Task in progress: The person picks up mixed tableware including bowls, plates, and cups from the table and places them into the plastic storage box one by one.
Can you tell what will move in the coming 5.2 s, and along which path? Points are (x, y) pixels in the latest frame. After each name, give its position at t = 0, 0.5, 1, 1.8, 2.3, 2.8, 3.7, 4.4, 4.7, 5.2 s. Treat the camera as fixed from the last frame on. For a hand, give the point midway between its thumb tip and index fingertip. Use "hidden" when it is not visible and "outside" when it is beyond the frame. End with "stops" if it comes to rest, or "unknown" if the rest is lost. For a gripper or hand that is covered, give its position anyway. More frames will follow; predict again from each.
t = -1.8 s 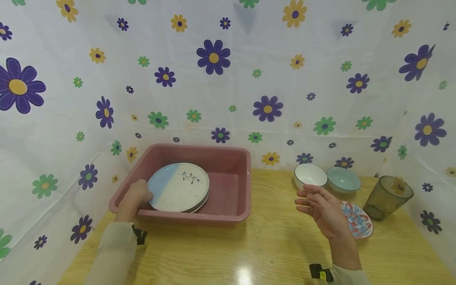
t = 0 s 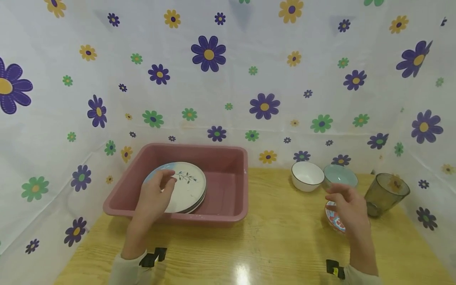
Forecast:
red and blue patterned bowl: (335, 217) (335, 217) (335, 217) (343, 217) (347, 217) (346, 216) (345, 205) (322, 197) (314, 197) (298, 199)
left hand: (171, 174) (173, 175) (174, 175) (175, 176) (177, 177) (177, 177) (178, 177) (185, 179) (188, 181) (199, 186)
right hand: (318, 186) (344, 198) (353, 210) unknown

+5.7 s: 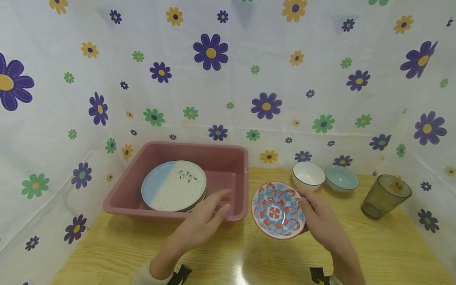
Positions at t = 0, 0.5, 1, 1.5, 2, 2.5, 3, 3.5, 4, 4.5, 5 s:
red and blue patterned bowl: (279, 211) (263, 223) (257, 226) (251, 224) (234, 207) (205, 182) (190, 169) (183, 176) (181, 181) stops
left hand: (224, 194) (230, 198) (232, 204) (226, 203) (207, 191) (181, 174) (165, 166) (162, 171) (160, 172) (158, 176) (156, 177)
right hand: (283, 191) (268, 197) (262, 199) (257, 198) (253, 198) (249, 192) (244, 187) (240, 190) stops

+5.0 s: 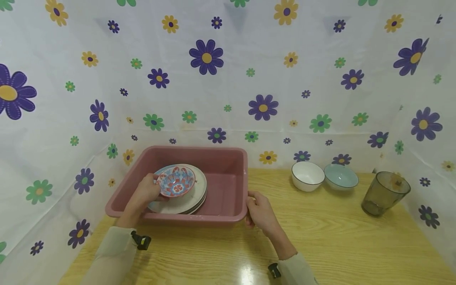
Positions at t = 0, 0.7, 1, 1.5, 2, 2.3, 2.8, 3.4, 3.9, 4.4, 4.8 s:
left hand: (157, 181) (156, 180) (156, 179) (154, 178) (145, 173) (146, 168) (168, 168) (176, 174) (182, 177) (185, 180) (189, 181)
right hand: (236, 192) (236, 192) (236, 192) (237, 192) (238, 193) (240, 195) (243, 196) (255, 194) (279, 187) (303, 184) (308, 183)

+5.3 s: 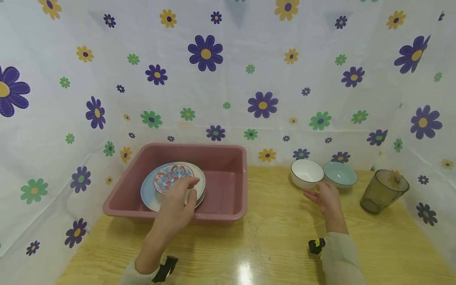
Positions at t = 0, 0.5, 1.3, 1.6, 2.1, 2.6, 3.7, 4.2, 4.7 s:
white bowl with dark rim: (307, 173) (307, 173) (307, 173) (307, 173) (307, 173) (306, 176) (303, 171) (299, 172) (288, 177)
left hand: (192, 182) (194, 184) (221, 205) (227, 210) (226, 209) (223, 207) (213, 188) (222, 182) (227, 184)
right hand: (305, 178) (303, 178) (304, 177) (305, 178) (304, 177) (304, 182) (302, 174) (301, 174) (290, 178)

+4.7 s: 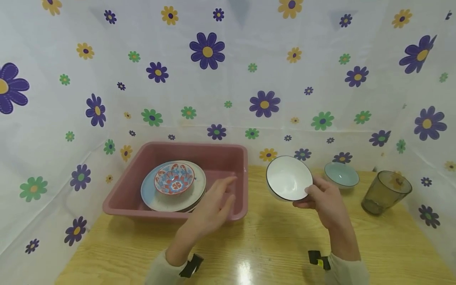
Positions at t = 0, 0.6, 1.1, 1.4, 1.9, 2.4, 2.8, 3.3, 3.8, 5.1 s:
white bowl with dark rim: (289, 178) (275, 195) (272, 214) (269, 218) (264, 215) (258, 212) (251, 208) (240, 201) (225, 187) (177, 166)
left hand: (228, 184) (238, 184) (245, 195) (243, 200) (237, 198) (231, 196) (224, 191) (216, 186) (201, 177) (157, 168)
right hand: (292, 178) (279, 187) (274, 198) (271, 201) (267, 198) (262, 194) (256, 190) (250, 182) (244, 182) (237, 189)

